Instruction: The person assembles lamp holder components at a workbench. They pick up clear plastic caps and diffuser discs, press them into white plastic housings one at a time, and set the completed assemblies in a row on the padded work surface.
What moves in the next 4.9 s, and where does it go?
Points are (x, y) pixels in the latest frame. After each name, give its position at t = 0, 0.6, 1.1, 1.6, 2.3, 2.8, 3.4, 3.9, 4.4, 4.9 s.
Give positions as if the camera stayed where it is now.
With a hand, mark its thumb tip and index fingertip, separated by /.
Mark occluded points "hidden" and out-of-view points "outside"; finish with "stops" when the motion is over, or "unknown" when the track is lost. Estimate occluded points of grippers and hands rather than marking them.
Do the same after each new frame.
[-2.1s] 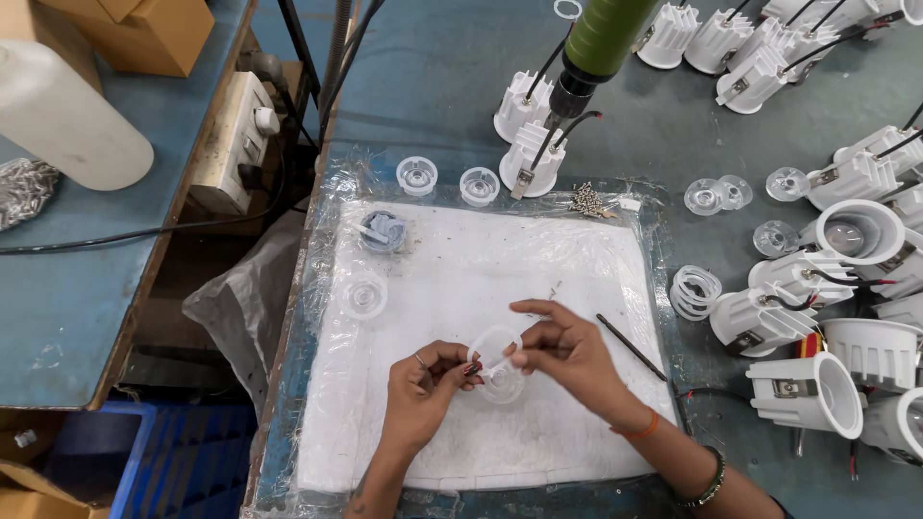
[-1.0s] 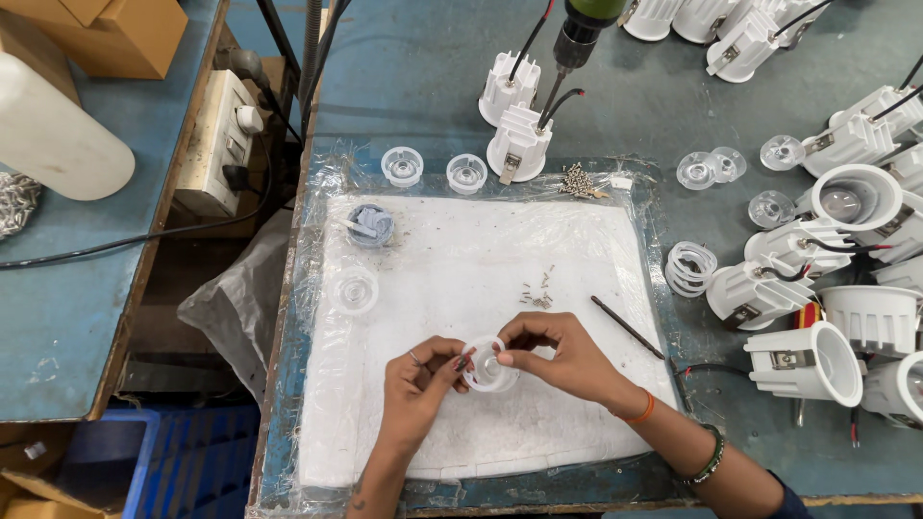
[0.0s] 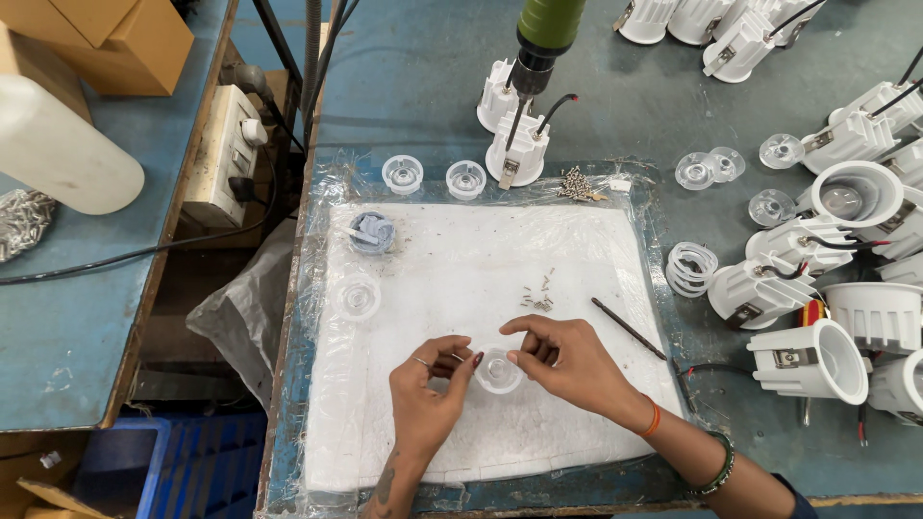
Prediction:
left hand: (473, 357)/(468, 338) (478, 346)/(480, 343) (476, 355)/(478, 350) (482, 351)/(474, 347) (479, 345)/(475, 346) (478, 352)/(476, 341) (490, 361)/(491, 334) (499, 371)/(496, 335) (506, 377)/(496, 339) (506, 383)/(496, 341)
right hand: (513, 357)/(505, 337) (504, 358)/(509, 346) (500, 354)/(503, 344) (497, 350)/(499, 345) (500, 363)/(503, 344) (500, 361)/(498, 347) (509, 353)/(500, 346) (514, 352)/(515, 351) (513, 355)/(523, 359) (517, 368)/(522, 365)

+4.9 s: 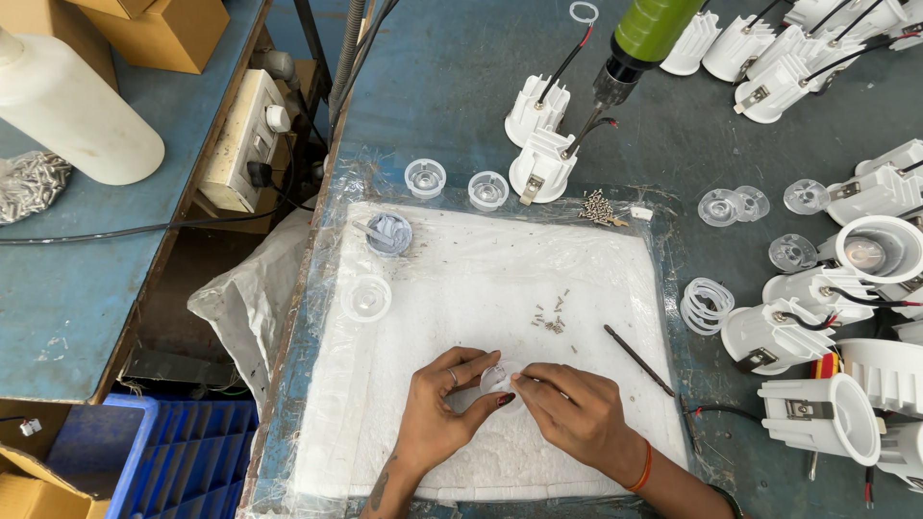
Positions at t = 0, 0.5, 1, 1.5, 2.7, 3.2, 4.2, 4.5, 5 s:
left hand: (506, 399)/(499, 356) (507, 396)/(500, 357) (503, 394)/(502, 359) (506, 395)/(503, 361) (493, 396)/(505, 362) (478, 384)/(489, 355) (476, 381)/(479, 354) (477, 384)/(478, 350) (474, 384)/(474, 348)
right hand: (518, 386)/(524, 383) (517, 380)/(525, 381) (518, 385)/(525, 386) (525, 389)/(516, 380) (520, 392)/(511, 366) (520, 391)/(504, 358) (517, 383)/(504, 349) (519, 380)/(505, 347) (508, 396)/(494, 356)

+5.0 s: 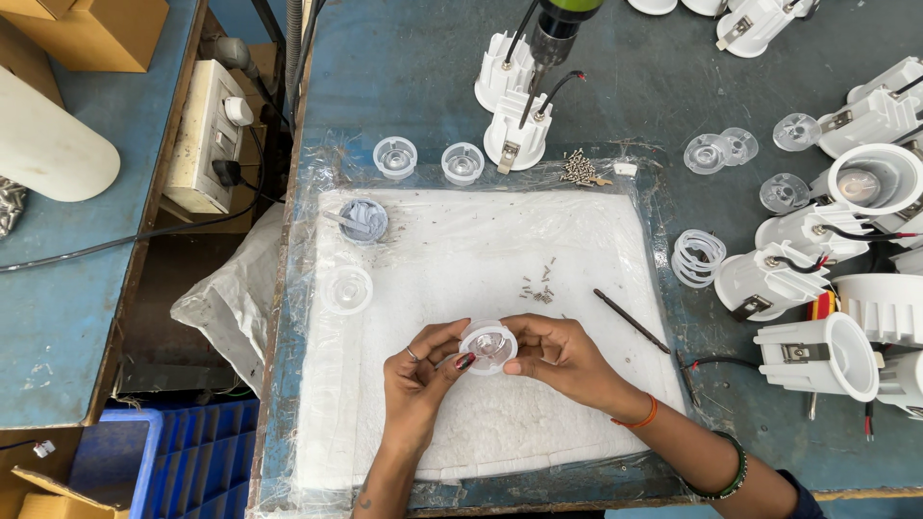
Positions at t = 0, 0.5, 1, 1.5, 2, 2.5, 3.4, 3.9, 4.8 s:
clear plastic lens: (489, 346) (486, 345) (485, 343) (494, 344) (492, 346) (493, 337) (492, 335) (492, 335) (466, 318)
translucent plastic ring: (489, 349) (486, 346) (485, 344) (494, 345) (492, 347) (493, 337) (492, 335) (492, 335) (466, 318)
left hand: (471, 361)/(467, 326) (467, 359)/(464, 324) (467, 359)/(463, 323) (478, 366)/(473, 328) (478, 362)/(473, 326) (479, 367)/(471, 320) (484, 365)/(477, 330) (484, 366)/(477, 326) (456, 344)/(453, 322)
right hand: (506, 369)/(489, 331) (507, 366)/(489, 330) (502, 373)/(487, 327) (500, 369)/(488, 334) (496, 376)/(486, 340) (503, 365)/(490, 333) (508, 359)/(491, 338) (505, 361)/(490, 337) (503, 345)/(486, 328)

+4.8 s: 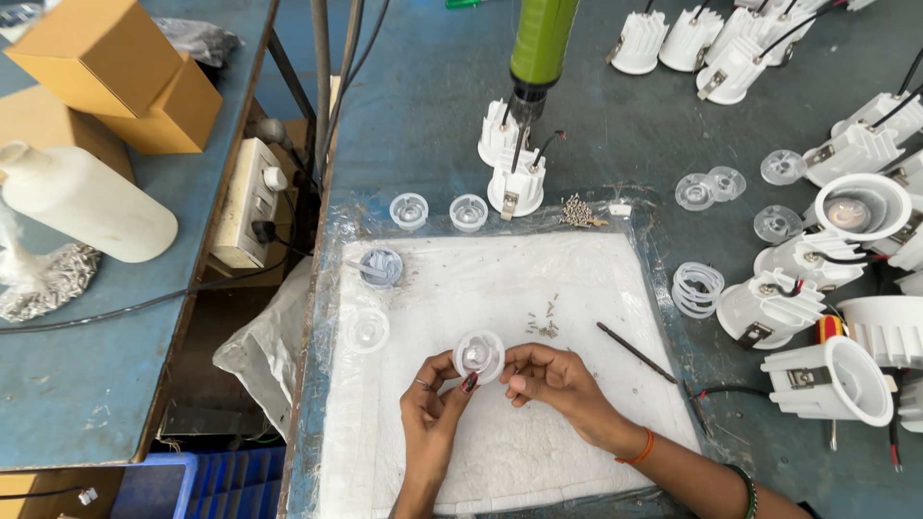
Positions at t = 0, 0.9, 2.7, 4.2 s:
clear plastic lens: (479, 356) (441, 163) (436, 181) (436, 181)
translucent plastic ring: (479, 356) (441, 166) (437, 184) (437, 184)
clear plastic lens: (695, 192) (695, 192) (679, 202) (510, 398)
left hand: (470, 381)/(466, 360) (432, 172)/(432, 147) (675, 226)/(676, 173) (529, 431)/(499, 362)
right hand: (515, 382)/(499, 366) (481, 390)/(472, 376) (464, 395)/(454, 385) (700, 275)/(696, 258)

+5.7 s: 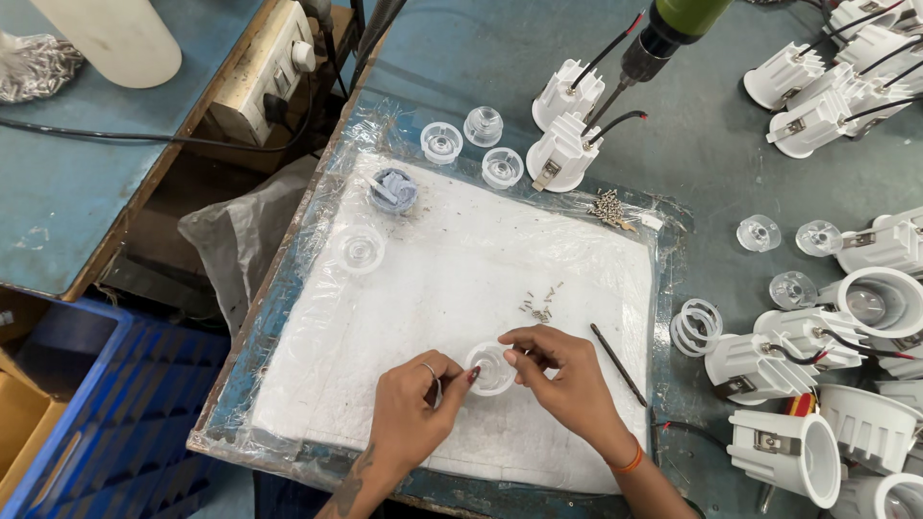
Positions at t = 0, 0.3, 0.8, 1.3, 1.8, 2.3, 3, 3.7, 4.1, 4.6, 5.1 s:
clear plastic lens: (490, 373) (490, 373) (485, 372) (484, 372) (482, 372) (483, 375) (485, 377) (486, 387) (483, 369) (486, 378) (490, 393)
translucent plastic ring: (490, 368) (489, 368) (485, 370) (484, 370) (482, 371) (483, 375) (485, 377) (487, 387) (483, 369) (486, 379) (490, 396)
left hand: (469, 375)/(460, 383) (464, 370)/(455, 382) (460, 370)/(449, 383) (467, 346)/(457, 347) (477, 346)/(465, 349) (462, 378)/(456, 366) (473, 387)/(458, 366) (471, 397)/(463, 372) (456, 369)/(462, 351) (471, 392)/(473, 359) (477, 417)/(485, 374)
right hand: (508, 356)/(502, 342) (509, 360)/(506, 345) (504, 365)/(503, 347) (502, 365)/(502, 348) (507, 375)/(502, 354) (506, 379)/(496, 361) (505, 386)/(495, 358) (504, 395)/(496, 367) (502, 375)/(494, 351) (495, 385)/(494, 354) (497, 415)/(487, 371)

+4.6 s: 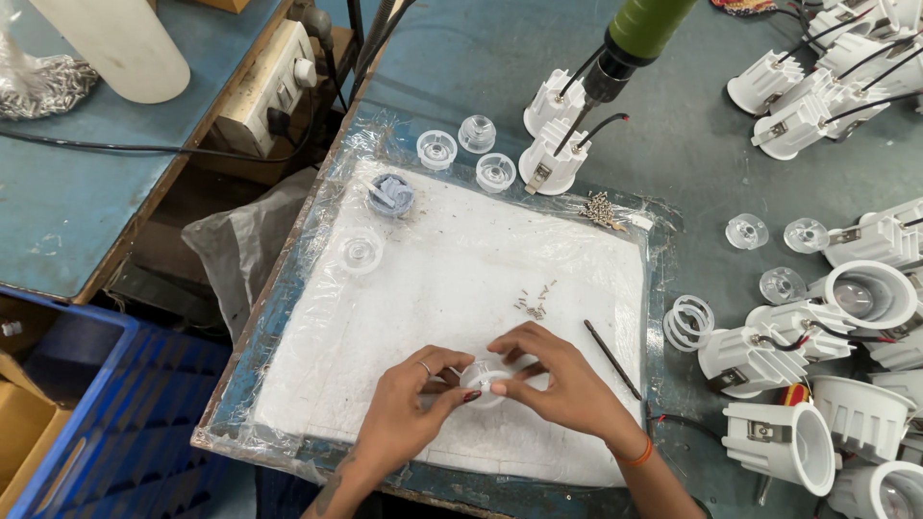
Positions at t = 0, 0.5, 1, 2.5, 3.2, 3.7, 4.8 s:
clear plastic lens: (485, 379) (488, 392) (486, 390) (479, 371) (324, 323) hidden hidden
translucent plastic ring: (485, 381) (488, 395) (486, 393) (479, 371) (324, 323) hidden hidden
left hand: (470, 393)/(471, 361) (476, 416)/(483, 374) (478, 414)/(483, 370) (461, 386)/(465, 352) (304, 339)/(295, 323) (455, 312)/(462, 293) (717, 255)/(728, 236)
right hand: (493, 386)/(492, 355) (496, 414)/(484, 372) (498, 413)/(490, 370) (499, 384)/(484, 343) (642, 296)/(649, 273) (636, 320)/(651, 327) (615, 327)/(619, 316)

